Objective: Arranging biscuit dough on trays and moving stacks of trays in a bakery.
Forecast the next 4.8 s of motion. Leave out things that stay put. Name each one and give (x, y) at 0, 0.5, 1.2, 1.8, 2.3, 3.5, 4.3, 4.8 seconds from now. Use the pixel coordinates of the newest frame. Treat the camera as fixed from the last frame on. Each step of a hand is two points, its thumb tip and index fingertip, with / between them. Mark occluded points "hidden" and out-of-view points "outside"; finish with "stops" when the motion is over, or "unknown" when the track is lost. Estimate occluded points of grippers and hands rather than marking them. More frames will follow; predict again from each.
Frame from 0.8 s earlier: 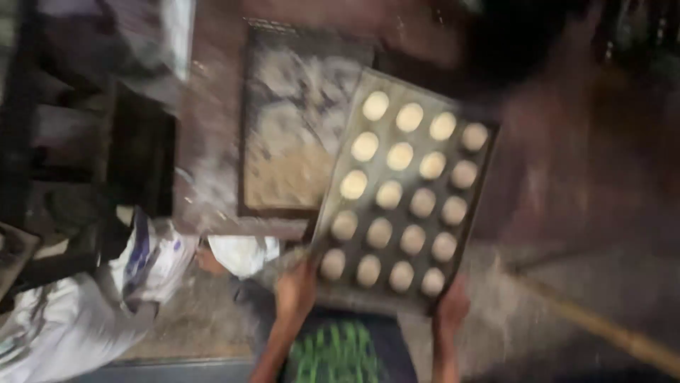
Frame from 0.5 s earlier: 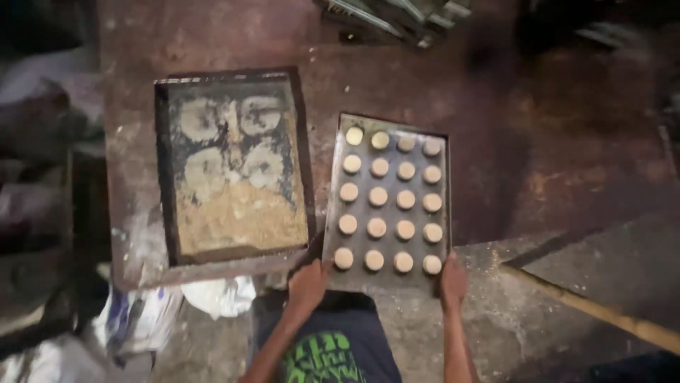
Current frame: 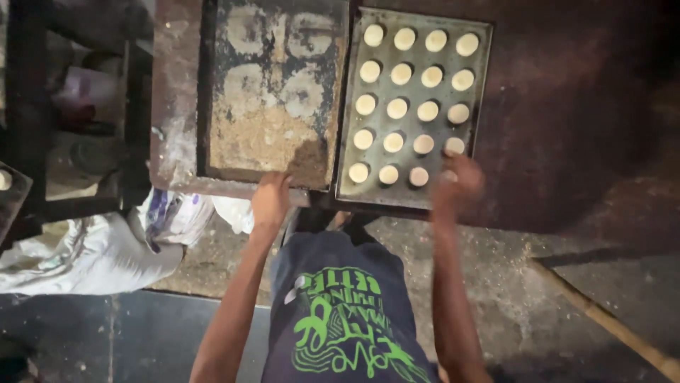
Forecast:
left hand: (285, 178)/(287, 170) (296, 173)/(299, 166) (344, 154)/(348, 146) (342, 100)/(347, 90) (337, 93)/(344, 81) (376, 206)/(385, 199) (391, 149)/(397, 142) (397, 114)/(400, 98)
right hand: (434, 162)/(437, 153) (326, 170)/(322, 162) (373, 145)/(374, 140) (381, 100)/(378, 89) (366, 101)/(361, 85) (422, 203)/(427, 202) (427, 147)/(427, 139) (439, 105)/(439, 97)

